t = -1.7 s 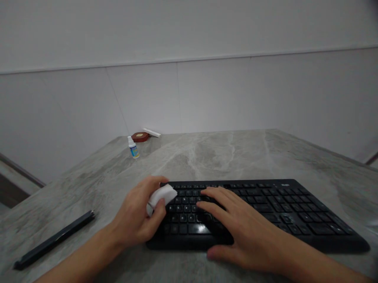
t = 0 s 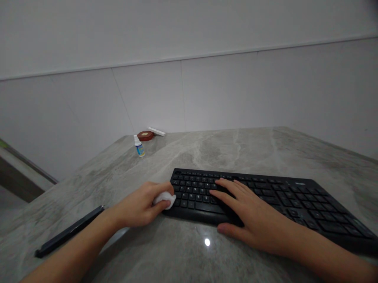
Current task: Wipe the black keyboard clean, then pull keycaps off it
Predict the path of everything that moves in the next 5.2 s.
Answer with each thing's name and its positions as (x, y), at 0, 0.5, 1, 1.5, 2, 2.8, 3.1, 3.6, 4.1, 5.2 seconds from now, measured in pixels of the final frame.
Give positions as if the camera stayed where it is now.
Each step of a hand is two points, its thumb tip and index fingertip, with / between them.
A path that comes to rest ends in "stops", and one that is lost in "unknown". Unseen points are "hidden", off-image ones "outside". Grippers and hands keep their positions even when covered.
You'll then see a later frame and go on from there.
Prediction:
white cleaning wipe: (165, 200) (168, 208) (167, 217) (177, 225) (166, 197) (166, 216) (171, 213) (178, 213) (186, 219) (178, 217)
left hand: (170, 201)/(174, 200) (171, 210)/(176, 211) (166, 222)/(170, 222) (179, 229)/(182, 226) (170, 197)/(170, 195) (167, 218)/(171, 216) (173, 213)/(177, 212) (180, 216)/(183, 214) (186, 222)/(191, 220) (180, 220)/(183, 219)
right hand: (222, 226)/(210, 193) (221, 226)/(210, 193) (221, 225)/(210, 193) (221, 225)/(210, 193) (219, 217)/(212, 185) (222, 202)/(218, 180) stops

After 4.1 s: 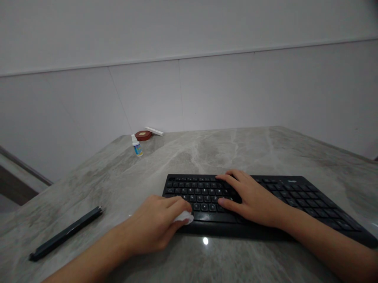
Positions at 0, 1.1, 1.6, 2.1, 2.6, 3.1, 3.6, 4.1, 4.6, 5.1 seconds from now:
white cleaning wipe: (185, 218) (176, 216) (186, 217) (193, 222) (188, 215) (189, 205) (201, 205) (201, 212) (199, 221) (205, 216)
left hand: (185, 221)/(190, 218) (179, 219)/(182, 218) (184, 219)/(187, 218) (193, 221)/(202, 216) (190, 217)/(196, 214) (183, 203)/(197, 192) (179, 205)/(195, 195) (176, 207)/(194, 195) stops
right hand: (219, 199)/(216, 179) (219, 200)/(216, 179) (219, 199)/(216, 178) (219, 199)/(216, 179) (220, 199)/(216, 178) (214, 209)/(208, 186) (208, 209)/(205, 205) (209, 216)/(202, 214) (214, 222)/(209, 225) (213, 220)/(207, 221)

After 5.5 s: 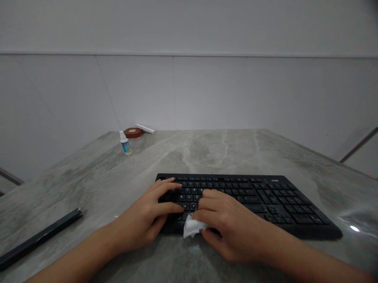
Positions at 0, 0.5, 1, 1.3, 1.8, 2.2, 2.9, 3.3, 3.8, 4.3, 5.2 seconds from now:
white cleaning wipe: (193, 226) (221, 215) (213, 223) (222, 217) (211, 221) (190, 211) (212, 214) (224, 211) (231, 198) (230, 216) (231, 214)
left hand: (163, 209)/(185, 212) (163, 211)/(185, 218) (162, 211)/(186, 219) (162, 210)/(185, 218) (162, 211)/(185, 218) (163, 211)/(183, 210) (162, 212)/(184, 216) (163, 211)/(185, 217) (162, 211)/(185, 217) (164, 213)/(187, 220) (163, 213)/(187, 220)
right hand: (206, 225)/(200, 227) (225, 222)/(230, 227) (223, 225)/(227, 229) (230, 222)/(235, 228) (217, 224)/(220, 228) (197, 214)/(192, 214) (218, 218)/(220, 221) (229, 217)/(233, 222) (237, 200)/(239, 205) (235, 218)/(240, 220) (238, 219)/(245, 217)

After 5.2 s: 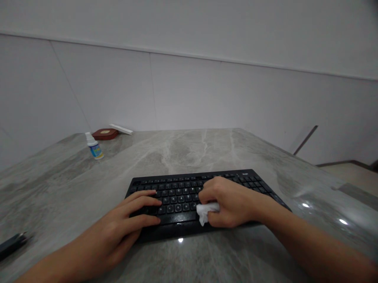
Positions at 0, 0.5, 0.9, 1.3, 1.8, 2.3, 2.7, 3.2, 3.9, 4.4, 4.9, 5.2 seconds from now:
black keyboard: (199, 201) (199, 201) (199, 201) (199, 201) (199, 201) (199, 201) (199, 201) (199, 201) (199, 201) (198, 201) (157, 210) (155, 211)
white cleaning wipe: (206, 211) (187, 237) (174, 247) (218, 194) (206, 210) (209, 213) (215, 207) (214, 217) (219, 165) (229, 164) (204, 179) (185, 211)
left hand: (135, 221)/(162, 225) (135, 222)/(161, 224) (136, 223)/(161, 225) (135, 222)/(161, 224) (136, 222)/(160, 224) (137, 221)/(162, 223) (136, 221)/(161, 223) (135, 222)/(161, 225) (141, 231)/(164, 223) (140, 236)/(171, 224) (130, 238)/(157, 220) (127, 247)/(158, 217)
right hand: (212, 215)/(217, 213) (191, 242)/(193, 238) (179, 256)/(182, 247) (226, 198)/(222, 199) (215, 214)/(217, 211) (213, 218)/(215, 217) (219, 213)/(220, 213) (221, 221)/(221, 217) (220, 168)/(223, 171) (230, 163)/(234, 169) (203, 183)/(205, 184) (191, 216)/(185, 213)

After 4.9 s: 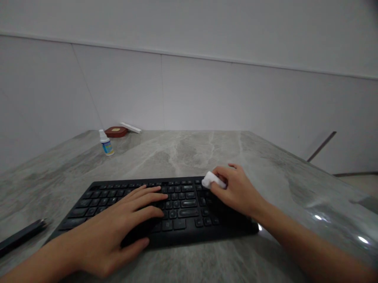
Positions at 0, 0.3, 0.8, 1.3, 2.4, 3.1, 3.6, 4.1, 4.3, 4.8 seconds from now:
white cleaning wipe: (212, 181) (192, 212) (164, 248) (174, 250) (187, 228) (180, 230) (189, 232) (189, 235) (172, 248) (185, 232)
left hand: (138, 234)/(165, 219) (135, 242)/(166, 216) (138, 244)/(167, 215) (140, 247)/(167, 216) stops
right hand: (211, 185)/(213, 186) (198, 217)/(192, 214) (171, 241)/(163, 240) (179, 245)/(176, 244) (190, 228)/(184, 228) (186, 227)/(178, 227) (196, 230)/(187, 232) (197, 237)/(187, 235) (181, 243)/(170, 241) (193, 230)/(186, 230)

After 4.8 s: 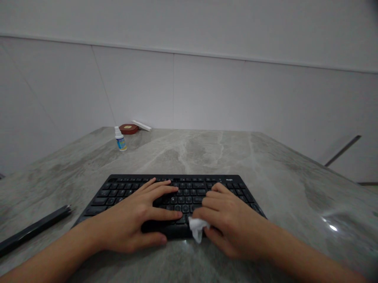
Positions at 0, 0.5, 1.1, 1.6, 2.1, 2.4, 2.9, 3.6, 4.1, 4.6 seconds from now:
white cleaning wipe: (198, 228) (215, 213) (218, 216) (220, 234) (224, 234) (231, 192) (223, 206) (219, 206) (224, 212) (223, 215)
right hand: (205, 226)/(199, 226) (221, 219)/(216, 220) (224, 222)/(225, 223) (226, 241)/(227, 238) (228, 244)/(229, 239) (232, 197)/(225, 195) (222, 210)/(224, 209) (218, 207)/(220, 209) (222, 221)/(224, 219) (221, 224)/(223, 222)

